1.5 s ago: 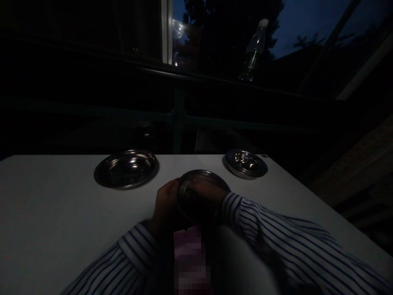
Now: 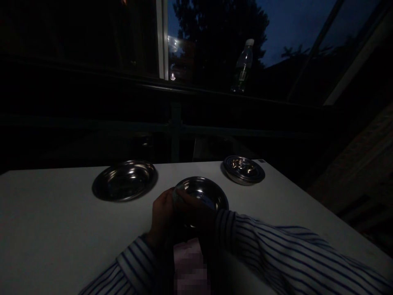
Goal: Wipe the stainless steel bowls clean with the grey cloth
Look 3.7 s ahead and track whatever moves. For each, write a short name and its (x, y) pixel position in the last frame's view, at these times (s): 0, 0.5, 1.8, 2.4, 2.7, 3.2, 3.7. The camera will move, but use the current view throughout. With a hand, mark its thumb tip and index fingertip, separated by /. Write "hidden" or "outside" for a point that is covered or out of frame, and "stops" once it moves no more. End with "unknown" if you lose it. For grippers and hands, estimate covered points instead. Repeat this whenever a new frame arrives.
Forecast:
grey cloth: (176, 197) (184, 193) (223, 204) (183, 180) (214, 185) (217, 189) (219, 194)
right hand: (175, 208)/(167, 203) (188, 200)/(184, 199) (232, 218)/(220, 215) (187, 186)/(180, 183) (217, 188)/(209, 186) (192, 242)/(186, 236) (227, 203)/(218, 191)

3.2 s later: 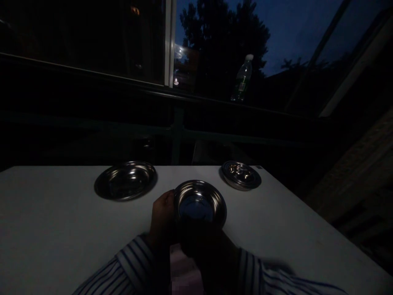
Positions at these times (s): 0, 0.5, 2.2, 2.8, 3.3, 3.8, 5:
small stainless steel bowl: (200, 207) (197, 206) hidden hidden (230, 205) stops
grey cloth: (215, 193) (217, 197) hidden (231, 200) (241, 207) (228, 185) (225, 176)
right hand: (189, 243)/(183, 238) (224, 206)/(216, 195) (198, 245)/(182, 240) (239, 204)/(232, 191) (252, 196)/(238, 191) (248, 186)/(237, 169) (237, 166)/(226, 162)

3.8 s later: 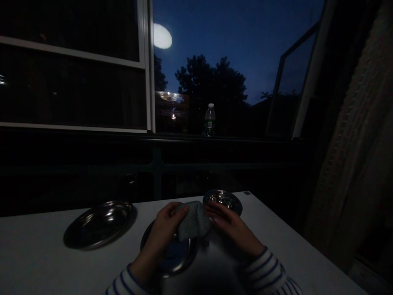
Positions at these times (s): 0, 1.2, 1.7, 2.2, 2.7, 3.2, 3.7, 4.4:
grey cloth: (194, 220) (189, 211) (190, 215) (185, 207) (194, 211) (182, 205) (195, 213) (188, 222)
left hand: (189, 206)/(189, 207) (185, 201)/(185, 198) (182, 202)/(185, 204) (174, 195)/(178, 198) (199, 228)/(192, 199) (182, 199)/(184, 201) (175, 200)/(175, 205) (161, 187)/(163, 192)
right hand: (211, 220)/(205, 202) (199, 200)/(191, 196) (205, 199)/(201, 188) (206, 199)/(204, 186) (202, 194)/(200, 188) (188, 211)/(189, 196) (214, 188)/(211, 188) (223, 181)/(218, 179)

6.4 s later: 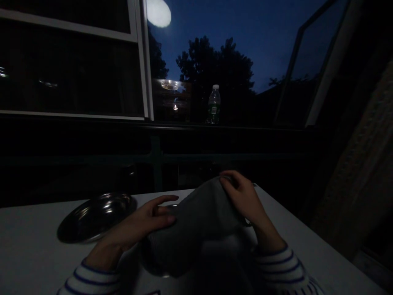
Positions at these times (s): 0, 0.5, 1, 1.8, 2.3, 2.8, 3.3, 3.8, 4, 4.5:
small stainless steel bowl: (168, 246) (168, 246) (168, 246) (168, 246) (168, 246) (168, 246) (172, 238) (170, 228) (170, 227) (163, 220)
grey cloth: (195, 220) (180, 220) (184, 223) (178, 210) (191, 217) (219, 222) (222, 220) (223, 222) (222, 223) hidden
left hand: (176, 217)/(179, 199) (175, 195)/(181, 200) (172, 191)/(181, 192) (178, 198)/(179, 196) (183, 201)/(185, 191) (184, 218)/(188, 218) (184, 275)/(177, 278) (181, 233)/(180, 243) (178, 217)/(176, 230) (169, 196)/(170, 207)
right hand: (222, 178)/(219, 174) (196, 217)/(186, 217) (199, 206)/(196, 194) (198, 239)/(182, 234) (191, 211)/(187, 202) (221, 206)/(218, 201) (228, 205)/(224, 203) stops

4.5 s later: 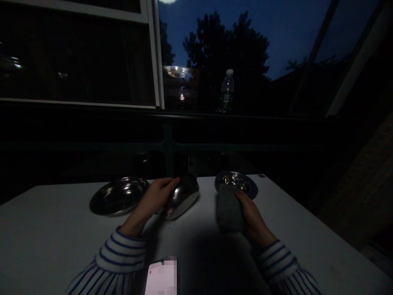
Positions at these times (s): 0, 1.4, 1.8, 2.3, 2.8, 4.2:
small stainless steel bowl: (182, 197) (171, 183) (168, 187) stops
grey cloth: hidden (192, 184) (184, 194) (184, 193) (183, 194) (183, 204)
left hand: (182, 180)/(183, 190) (179, 173)/(186, 184) (175, 174)/(183, 183) (177, 174)/(186, 180) (178, 176)/(186, 181) (175, 175)/(180, 183)

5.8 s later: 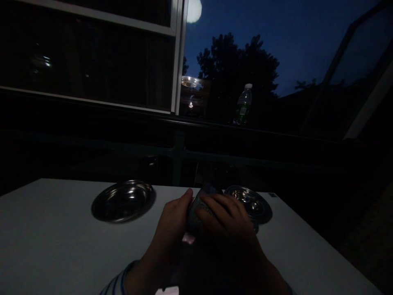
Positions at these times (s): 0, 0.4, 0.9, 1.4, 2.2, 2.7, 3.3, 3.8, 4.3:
left hand: (196, 190)/(199, 210) (195, 189)/(199, 212) (195, 187)/(199, 212) (194, 186)/(200, 208) (193, 187)/(199, 206) (189, 186)/(199, 204) (186, 185)/(197, 204) (189, 184)/(196, 215) (191, 187)/(199, 215)
right hand: (200, 230)/(193, 212) (205, 225)/(199, 208) (210, 219)/(202, 204) (205, 228)/(197, 210) (202, 231)/(194, 212) (204, 228)/(195, 212) (200, 233)/(193, 217) (202, 231)/(195, 217) (207, 224)/(200, 211)

